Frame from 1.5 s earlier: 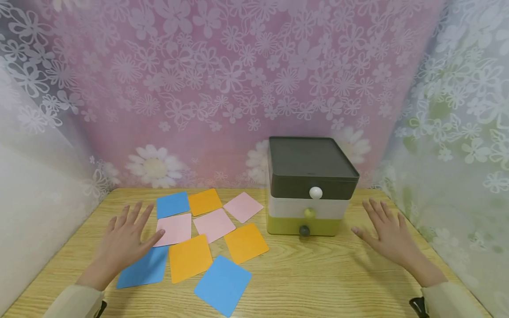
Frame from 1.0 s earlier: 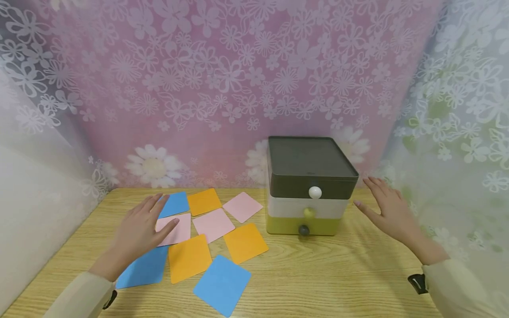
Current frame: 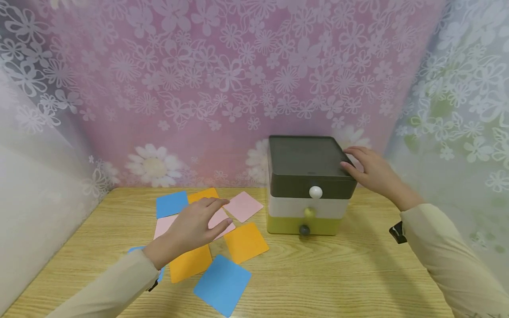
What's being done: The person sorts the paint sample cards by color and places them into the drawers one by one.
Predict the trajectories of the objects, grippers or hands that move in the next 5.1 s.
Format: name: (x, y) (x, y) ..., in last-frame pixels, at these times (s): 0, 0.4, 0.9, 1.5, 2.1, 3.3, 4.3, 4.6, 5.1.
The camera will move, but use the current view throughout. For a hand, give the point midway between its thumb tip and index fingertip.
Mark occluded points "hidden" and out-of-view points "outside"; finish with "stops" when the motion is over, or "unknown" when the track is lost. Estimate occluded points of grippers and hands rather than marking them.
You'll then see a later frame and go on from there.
dark green drawer with white knob: (314, 187) (314, 187) (314, 187) (314, 187) (314, 186) (317, 197) (323, 211) stops
left hand: (236, 211) (261, 215) (295, 214) (319, 202) (324, 193) (329, 202) (320, 230) (282, 232) (239, 251)
right hand: (347, 158) (341, 160) (342, 162) (341, 162) (341, 162) stops

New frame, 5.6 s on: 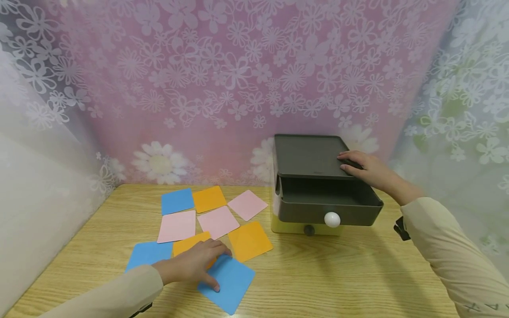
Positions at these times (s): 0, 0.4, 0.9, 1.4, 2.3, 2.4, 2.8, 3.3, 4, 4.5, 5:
blue paint sample card: (227, 284) (226, 284) (225, 279) (229, 265) (303, 193) (308, 194) (319, 193) stops
left hand: (232, 271) (234, 272) (227, 271) (230, 256) (293, 188) (297, 189) (309, 189) (313, 185) (315, 182) (307, 168) (255, 184)

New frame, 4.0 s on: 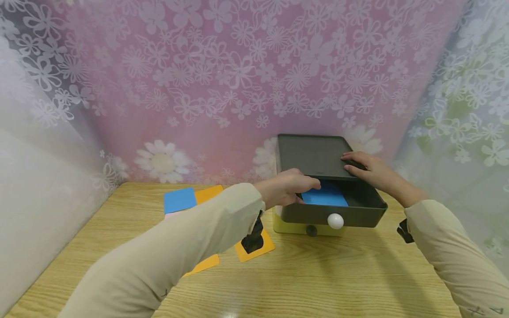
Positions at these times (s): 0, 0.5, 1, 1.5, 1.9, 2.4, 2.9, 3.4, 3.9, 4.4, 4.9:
blue paint sample card: (161, 269) (161, 269) (161, 269) (161, 269) (161, 269) (155, 261) (153, 260) (146, 260) (147, 251) (190, 212) (251, 194)
left hand: (319, 182) (311, 168) (258, 184) (207, 214) (174, 235) (163, 253) (161, 253) (149, 253) (149, 241) (184, 205) (241, 189)

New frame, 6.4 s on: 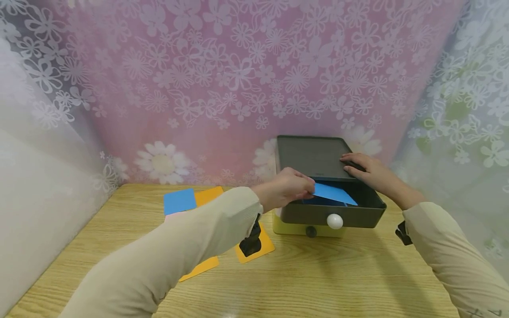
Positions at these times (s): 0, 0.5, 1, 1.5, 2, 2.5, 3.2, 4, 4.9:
pink paint sample card: (174, 216) (174, 216) (174, 216) (174, 216) (174, 216) (174, 216) (174, 216) (184, 224) (180, 230)
left hand: (320, 188) (322, 191) (321, 188) (314, 176) (255, 176) (204, 198) (185, 202) (180, 204) (182, 205)

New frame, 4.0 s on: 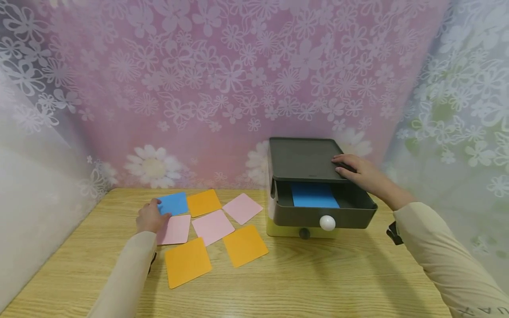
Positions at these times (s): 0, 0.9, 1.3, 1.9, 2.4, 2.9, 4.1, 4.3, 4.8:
blue paint sample card: (173, 204) (173, 208) (175, 210) (174, 204) (173, 201) (197, 197) (304, 200) (318, 205) (323, 196)
pink paint sample card: (174, 230) (171, 235) (169, 238) (168, 238) (161, 235) stops
left hand: (171, 208) (173, 209) (175, 210) (175, 206) (178, 202) (199, 198) (297, 195) (308, 197) (311, 190)

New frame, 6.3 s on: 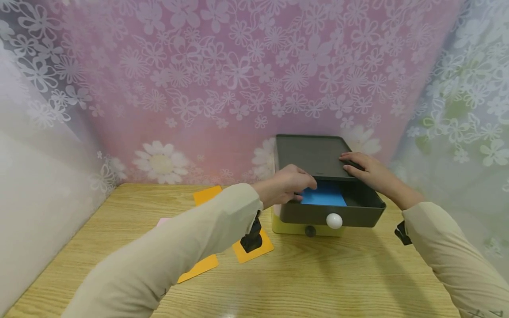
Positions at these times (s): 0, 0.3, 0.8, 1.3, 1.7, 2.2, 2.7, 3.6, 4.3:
dark green drawer with white knob: (332, 214) (332, 214) (332, 214) (332, 214) (332, 213) (331, 210) (323, 190) stops
white drawer with yellow-green knob: hidden hidden hidden hidden hidden hidden (339, 210) (316, 210) (319, 218)
left hand: (322, 184) (322, 175) (329, 209) (335, 226) (342, 222) (343, 217) (333, 195) (327, 217) (329, 223)

